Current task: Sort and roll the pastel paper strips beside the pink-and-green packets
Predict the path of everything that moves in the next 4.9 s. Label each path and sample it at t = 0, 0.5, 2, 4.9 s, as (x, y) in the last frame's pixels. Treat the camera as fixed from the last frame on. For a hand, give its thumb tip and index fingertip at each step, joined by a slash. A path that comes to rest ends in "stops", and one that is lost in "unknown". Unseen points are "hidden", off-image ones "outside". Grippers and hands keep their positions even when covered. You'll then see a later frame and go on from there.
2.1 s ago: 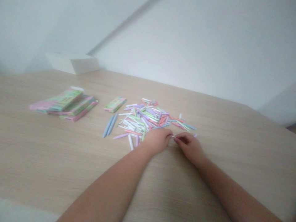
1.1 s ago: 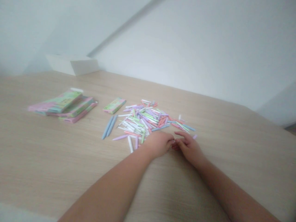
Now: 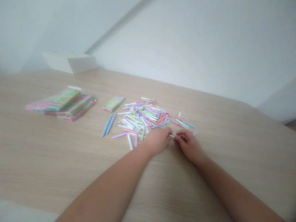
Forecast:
short white pen tip section: (172, 136) (173, 134) (175, 134) (165, 108)

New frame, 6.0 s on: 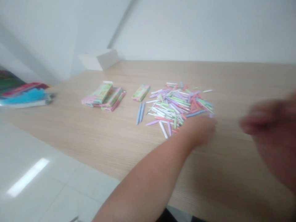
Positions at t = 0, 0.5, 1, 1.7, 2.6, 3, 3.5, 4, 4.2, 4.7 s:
short white pen tip section: (208, 91) (208, 91) (208, 91) (208, 91) (208, 91) (208, 91) (253, 120) (215, 105) (218, 106) (223, 109)
white pen barrel: hidden (150, 113) (187, 94) (229, 123) (229, 128) (228, 123) (228, 128) (248, 141) (241, 136) (238, 138)

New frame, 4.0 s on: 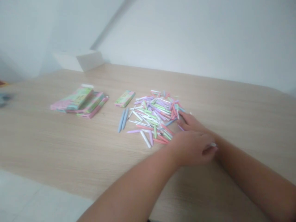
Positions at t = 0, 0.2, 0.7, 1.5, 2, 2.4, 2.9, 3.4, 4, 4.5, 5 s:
short white pen tip section: (191, 113) (193, 114) (198, 116) (198, 115) (194, 127) (192, 126) (192, 121) (190, 122) (190, 119) (197, 129) (185, 141)
white pen barrel: (213, 145) (208, 140) (207, 142) (210, 146) (219, 158) (224, 165) (224, 165) (224, 165) (223, 163) (195, 119) (176, 122)
left hand: (216, 149)/(209, 146) (210, 143)/(205, 141) (207, 145)/(202, 143) (211, 149)/(206, 147) (219, 162)/(212, 160) (224, 169)/(216, 166) (223, 169)/(215, 166) (225, 169)/(216, 166) (225, 167)/(215, 165) (197, 122)/(198, 122) (182, 126)/(176, 130)
right hand: (177, 121)/(176, 111) (181, 114)/(180, 109) (198, 117)/(194, 112) (195, 116)/(197, 118) (189, 129)/(194, 134) (188, 128)/(192, 131) (189, 123)/(189, 123) (186, 124)/(188, 126) (187, 120)/(187, 121) (187, 129)/(185, 130) (179, 142)/(177, 142)

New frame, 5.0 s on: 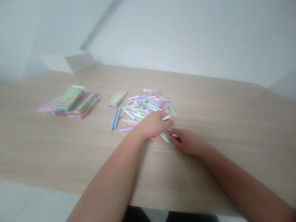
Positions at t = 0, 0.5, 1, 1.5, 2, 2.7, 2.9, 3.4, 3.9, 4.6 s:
short white pen tip section: (175, 136) (180, 135) (178, 133) (180, 131) (177, 135) (177, 134) (177, 134) (177, 133) (175, 135) (177, 132)
white pen barrel: (166, 118) (162, 127) (162, 126) (162, 124) hidden hidden hidden hidden hidden (167, 112)
left hand: (171, 121)/(166, 126) (158, 132)/(161, 131) (159, 129)/(163, 127) (161, 127)/(162, 125) (160, 128)/(164, 124) (159, 126)/(161, 124) (158, 124)/(158, 124) (163, 125)/(163, 124) (165, 126)/(165, 126) (168, 112)/(168, 114)
right hand: (170, 137)/(168, 138) (174, 137)/(176, 142) (173, 135)/(175, 141) (174, 133)/(175, 137) (172, 136)/(173, 141) (172, 134)/(173, 140) (173, 134)/(174, 140) (172, 134)/(173, 140) (170, 136)/(170, 140) (171, 134)/(171, 137)

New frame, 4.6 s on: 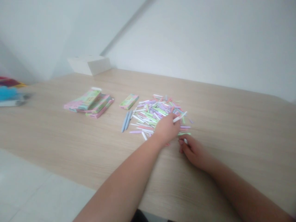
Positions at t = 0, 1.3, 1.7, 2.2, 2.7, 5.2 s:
short white pen tip section: (186, 141) (187, 140) (187, 140) (188, 139) (189, 138) (192, 136)
white pen barrel: (177, 119) hidden (179, 125) (175, 121) (174, 120) hidden
right hand: (180, 141)/(180, 145) (181, 140)/(180, 143) (181, 142)/(181, 144) (182, 140)/(182, 144) (183, 138)/(182, 143) (185, 135)/(184, 143)

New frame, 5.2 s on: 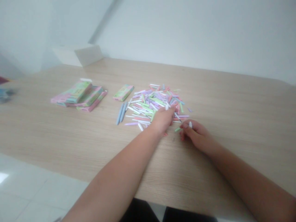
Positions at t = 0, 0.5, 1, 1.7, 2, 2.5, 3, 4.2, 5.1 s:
short white pen tip section: (191, 125) (191, 124) (191, 124) (192, 123) (192, 123) (195, 123) (190, 126) (205, 115) (201, 116)
white pen barrel: hidden hidden hidden (171, 112) (172, 112) (164, 115) (178, 124) (195, 117) (192, 118)
right hand: (183, 124)/(182, 132) (183, 124)/(182, 131) (183, 123)/(183, 131) (184, 122)/(184, 130) (185, 122)/(183, 128) (190, 122)/(188, 128) (187, 125)/(184, 127) (201, 114)/(201, 113) (199, 116)/(198, 115)

